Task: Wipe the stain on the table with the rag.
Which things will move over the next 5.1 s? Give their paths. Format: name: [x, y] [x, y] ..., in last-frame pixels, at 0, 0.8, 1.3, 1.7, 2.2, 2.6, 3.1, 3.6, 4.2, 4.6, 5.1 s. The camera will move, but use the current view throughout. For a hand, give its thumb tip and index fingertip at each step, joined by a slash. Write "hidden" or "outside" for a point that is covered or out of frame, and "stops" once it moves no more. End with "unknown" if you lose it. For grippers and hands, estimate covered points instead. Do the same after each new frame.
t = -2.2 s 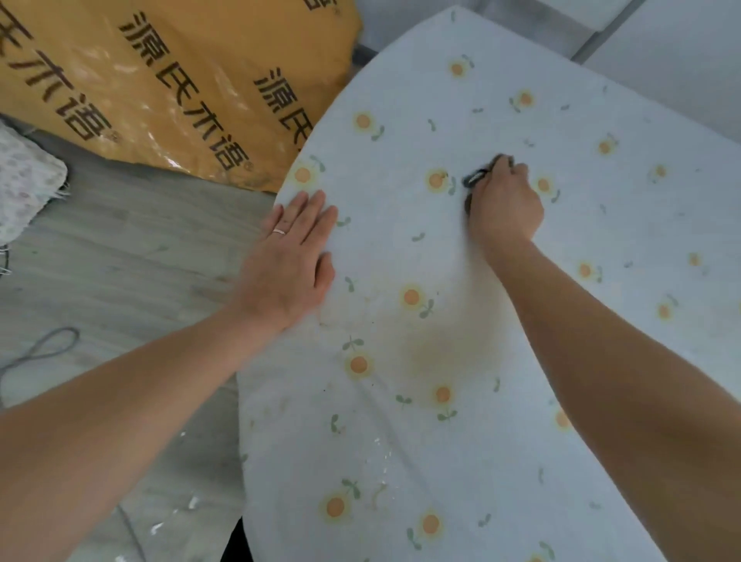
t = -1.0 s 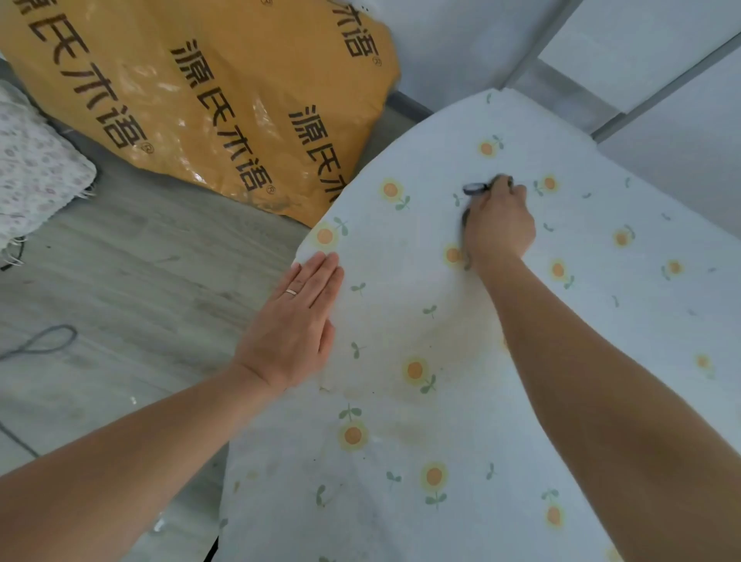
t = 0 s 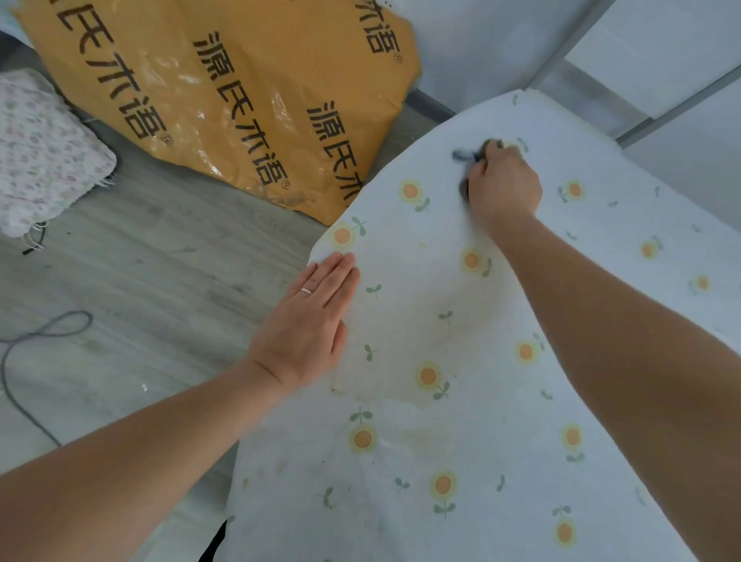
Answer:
dark gray-green rag with hanging loop: [477, 162] [367, 340] [383, 335] [331, 434] [259, 529] [417, 378] [502, 540] [482, 467] outside [246, 554] outside
left hand: [339, 313]/[351, 268] [323, 322]/[345, 285] [257, 445]/[272, 365] [248, 482]/[271, 370] [207, 451]/[268, 374] [252, 466]/[271, 365] [245, 453]/[264, 370] [241, 453]/[265, 367] [237, 445]/[268, 368] [234, 469]/[266, 371] outside
right hand: [490, 161]/[493, 160] [370, 354]/[387, 320] [391, 334]/[409, 301] [334, 447]/[330, 406] [270, 544]/[261, 499] [419, 393]/[438, 366] [508, 554]/[538, 530] [490, 473]/[514, 451] outside outside/[258, 535] outside

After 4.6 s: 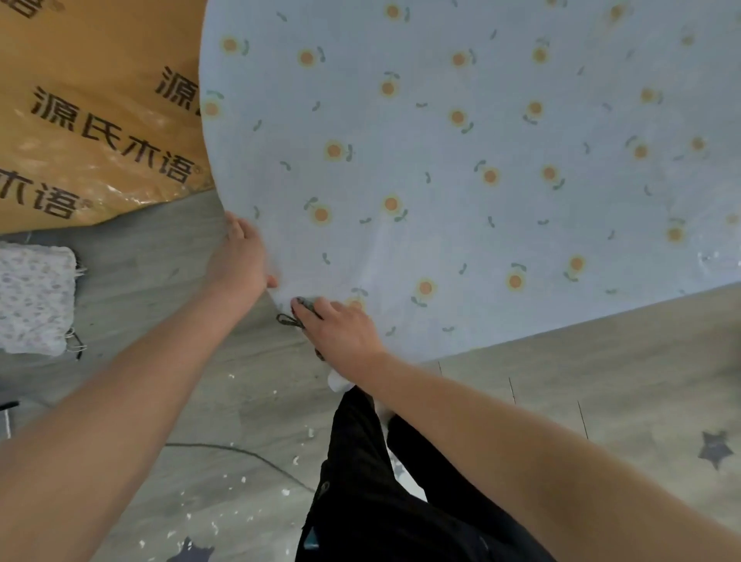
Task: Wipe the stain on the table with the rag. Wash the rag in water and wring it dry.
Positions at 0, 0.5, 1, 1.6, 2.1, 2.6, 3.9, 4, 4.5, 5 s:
dark gray-green rag with hanging loop: [304, 315] [581, 303] [630, 326] [667, 263] [673, 257] outside outside outside outside outside
left hand: [267, 289]/[235, 222] [362, 318]/[377, 279] [507, 384]/[495, 337] [577, 275]/[596, 233] [671, 245]/[695, 205] outside outside outside outside outside
right hand: [317, 332]/[303, 302] [587, 309]/[612, 288] [638, 340]/[640, 322] [662, 280]/[675, 242] [680, 262]/[666, 233] outside outside outside outside outside

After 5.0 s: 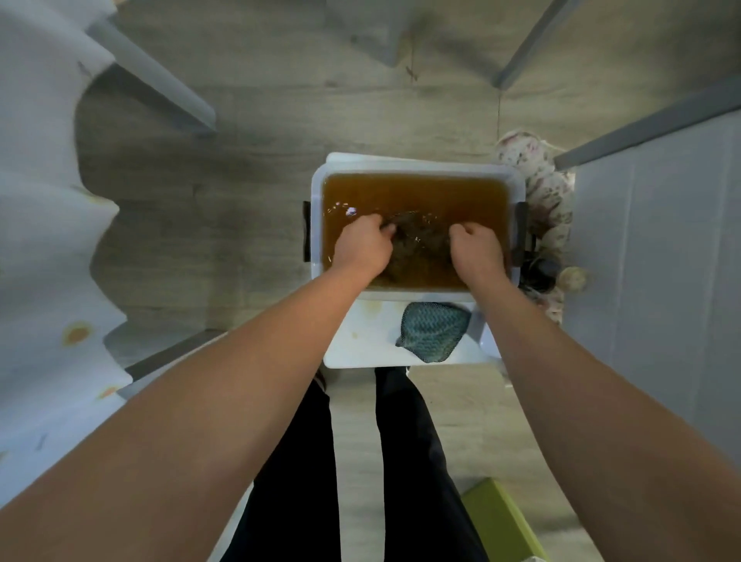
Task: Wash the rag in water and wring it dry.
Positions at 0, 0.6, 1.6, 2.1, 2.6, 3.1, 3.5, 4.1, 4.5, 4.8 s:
dark gray-green rag with hanging loop: [418, 241] [424, 245] [408, 252] [409, 254] [411, 246] [419, 240] [416, 237] [400, 241] [406, 209] [412, 232]
left hand: [388, 224]/[387, 237] [414, 238]/[408, 235] [403, 240]/[381, 219] [399, 256]/[407, 239] [417, 244]/[409, 230] [407, 224]/[412, 228] [396, 227]/[382, 239] [385, 191]/[436, 226] [403, 183]/[448, 196] [405, 216]/[428, 199]
right hand: [453, 226]/[444, 233] [430, 217]/[430, 227] [419, 242]/[423, 250] [412, 249]/[418, 244] [422, 224]/[438, 220] [417, 224]/[418, 218] [429, 236]/[445, 230] [424, 219]/[400, 199] [407, 209]/[402, 201] [446, 221]/[462, 186]

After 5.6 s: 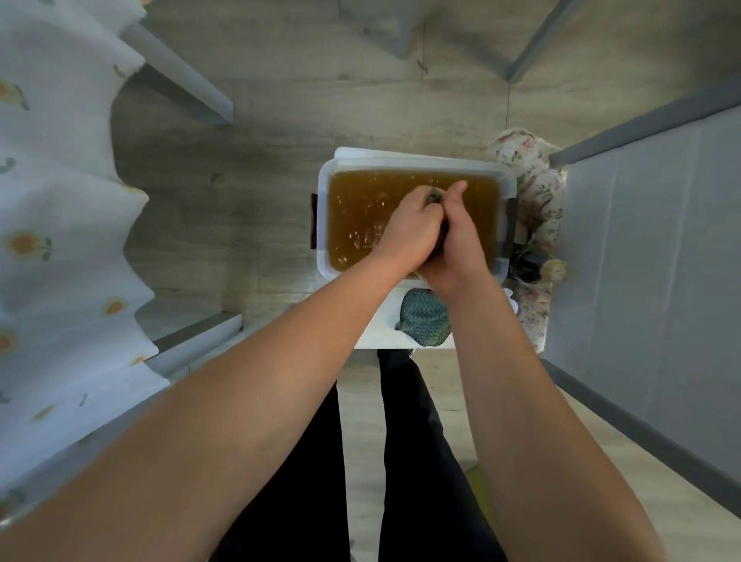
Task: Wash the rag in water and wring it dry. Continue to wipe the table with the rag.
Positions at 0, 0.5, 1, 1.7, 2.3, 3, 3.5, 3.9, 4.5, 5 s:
dark gray-green rag with hanging loop: [438, 214] [427, 206] [418, 200] [424, 198] [407, 221] [37, 365] outside outside outside outside
left hand: [446, 195]/[455, 204] [443, 186]/[415, 163] [385, 201]/[379, 173] [372, 220]/[367, 205] [367, 232]/[365, 204] [56, 387]/[10, 349] outside outside outside outside
right hand: [453, 187]/[413, 194] [447, 172]/[419, 198] [411, 165]/[407, 207] [406, 162]/[405, 216] [405, 187]/[395, 226] outside/[55, 350] unknown

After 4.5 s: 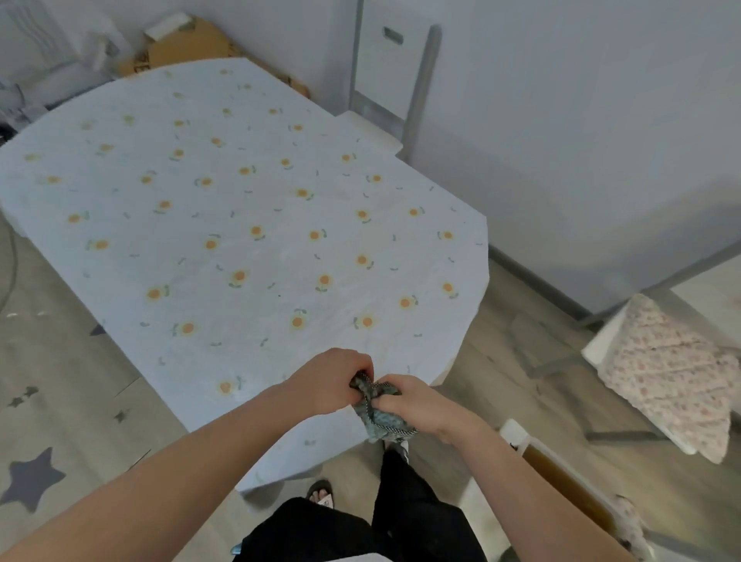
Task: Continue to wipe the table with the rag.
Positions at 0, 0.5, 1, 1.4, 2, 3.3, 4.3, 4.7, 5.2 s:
dark gray-green rag with hanging loop: [380, 408] [492, 237] [451, 277] [456, 260] [400, 316] [380, 266] [402, 228] [362, 218] [397, 213]
left hand: [354, 393]/[368, 382] [373, 312]/[384, 276] [366, 314]/[382, 270] [365, 315]/[383, 271] [351, 297]/[385, 273] [335, 271]/[353, 246] [304, 265]/[329, 238] stops
right hand: [373, 404]/[367, 400] [491, 231]/[499, 249] [451, 282]/[459, 285] [465, 266]/[466, 264] [405, 315]/[409, 315] [384, 274]/[389, 270] [407, 229]/[405, 231] [360, 220]/[366, 222] [399, 208]/[403, 211]

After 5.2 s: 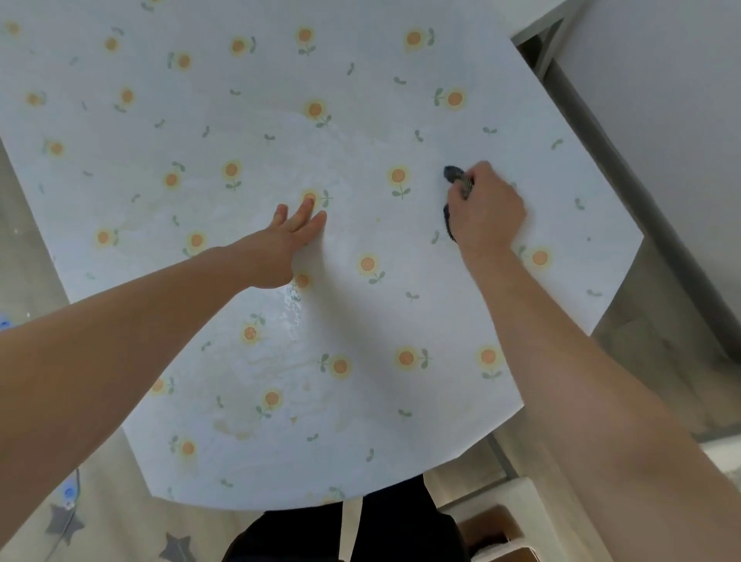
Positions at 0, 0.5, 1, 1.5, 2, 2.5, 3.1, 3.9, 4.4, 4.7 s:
dark gray-green rag with hanging loop: [457, 190] [306, 380] [312, 354] [473, 384] [283, 446] [345, 466] [400, 435] [294, 430] [126, 453] [199, 449]
left hand: [270, 260]/[324, 212] [254, 300]/[307, 255] [221, 344]/[283, 303] [228, 349]/[281, 311] [230, 342]/[279, 306] [232, 341]/[281, 307] [188, 359]/[255, 334] [96, 325]/[159, 309] stops
right hand: [464, 183]/[471, 188] [316, 386]/[317, 377] [316, 372]/[326, 368] [474, 389]/[483, 384] [283, 457]/[293, 437] [342, 480]/[351, 481] [397, 444]/[416, 438] [296, 441]/[302, 438] [125, 455]/[138, 440] [197, 456]/[201, 456]

